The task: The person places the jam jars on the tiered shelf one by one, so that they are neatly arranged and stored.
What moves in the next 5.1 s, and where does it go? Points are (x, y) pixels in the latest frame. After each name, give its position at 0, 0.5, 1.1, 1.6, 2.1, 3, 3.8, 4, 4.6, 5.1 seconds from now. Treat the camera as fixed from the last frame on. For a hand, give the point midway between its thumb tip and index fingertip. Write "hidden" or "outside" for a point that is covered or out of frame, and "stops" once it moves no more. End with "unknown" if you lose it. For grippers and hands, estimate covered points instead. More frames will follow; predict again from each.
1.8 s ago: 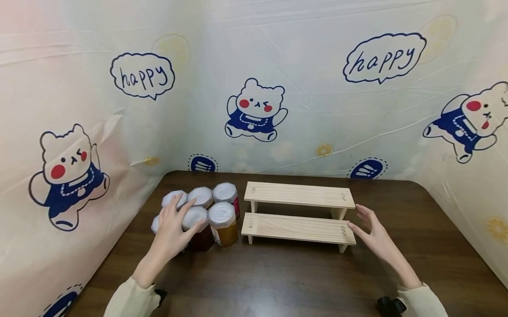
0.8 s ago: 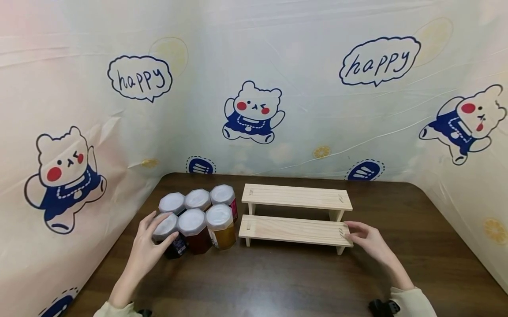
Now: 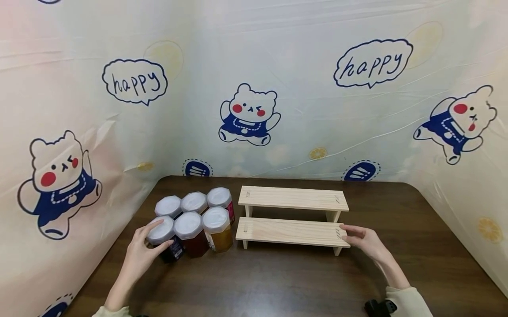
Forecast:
dark purple jam jar with white lid: (166, 238) (165, 239) (152, 235) (147, 219) (161, 199) (226, 188) (279, 184) (289, 184) (315, 181) (330, 182)
left hand: (159, 231) (157, 232) (142, 227) (135, 208) (151, 189) (220, 177) (277, 174) (288, 172) (315, 169) (329, 171)

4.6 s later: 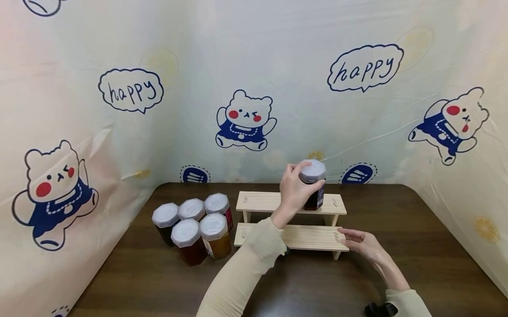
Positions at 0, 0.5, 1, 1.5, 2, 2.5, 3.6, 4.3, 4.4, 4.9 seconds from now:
dark purple jam jar with white lid: (312, 184) (326, 185) stops
left hand: (311, 172) (326, 174) (322, 178) (304, 188) (277, 207) (242, 217) (185, 231) stops

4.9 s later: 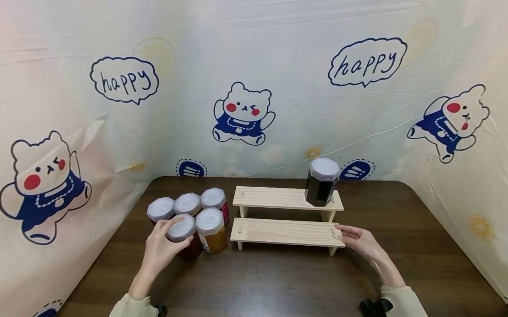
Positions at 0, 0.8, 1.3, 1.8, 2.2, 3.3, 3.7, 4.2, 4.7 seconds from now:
red jam jar with white lid: (185, 238) (175, 224) (180, 207) (204, 199) (229, 196) (270, 188) (279, 185) (287, 182) (289, 180)
left hand: (179, 230) (167, 214) (172, 196) (198, 188) (223, 186) (267, 176) (277, 172) (286, 170) (289, 170)

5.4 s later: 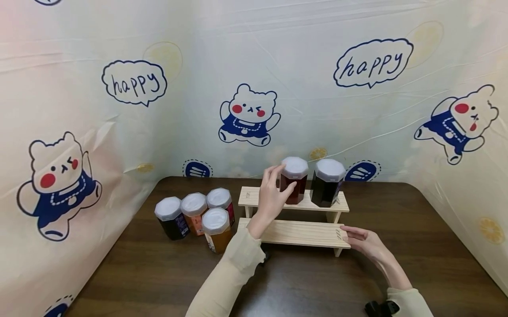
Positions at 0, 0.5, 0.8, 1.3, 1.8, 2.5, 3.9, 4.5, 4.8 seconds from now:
left hand: (283, 174) (270, 185) (258, 193) (237, 203) (222, 213) (213, 223) (214, 224) (212, 222) (212, 220)

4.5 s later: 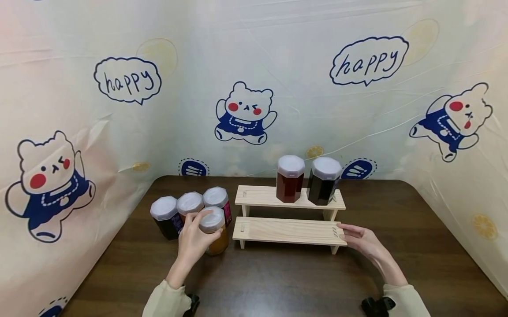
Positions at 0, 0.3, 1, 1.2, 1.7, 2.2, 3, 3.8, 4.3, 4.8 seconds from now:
yellow jam jar with white lid: (214, 230) (213, 229) (215, 217) (215, 213) (221, 204) (230, 197) (243, 188) (259, 182) (262, 180) (263, 178)
left hand: (209, 222) (208, 219) (209, 206) (211, 203) (216, 194) (225, 187) (240, 178) (256, 171) (259, 168) (261, 167)

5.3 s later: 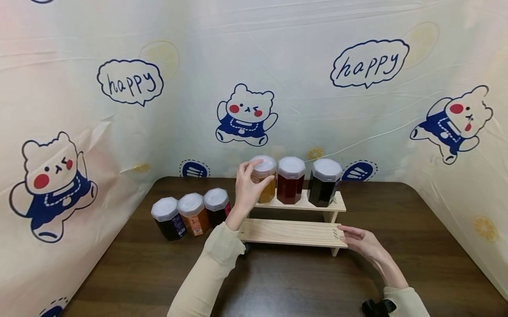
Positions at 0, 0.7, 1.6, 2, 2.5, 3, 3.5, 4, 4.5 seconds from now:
left hand: (261, 169) (245, 173) (208, 188) (191, 195) (174, 201) (165, 205) stops

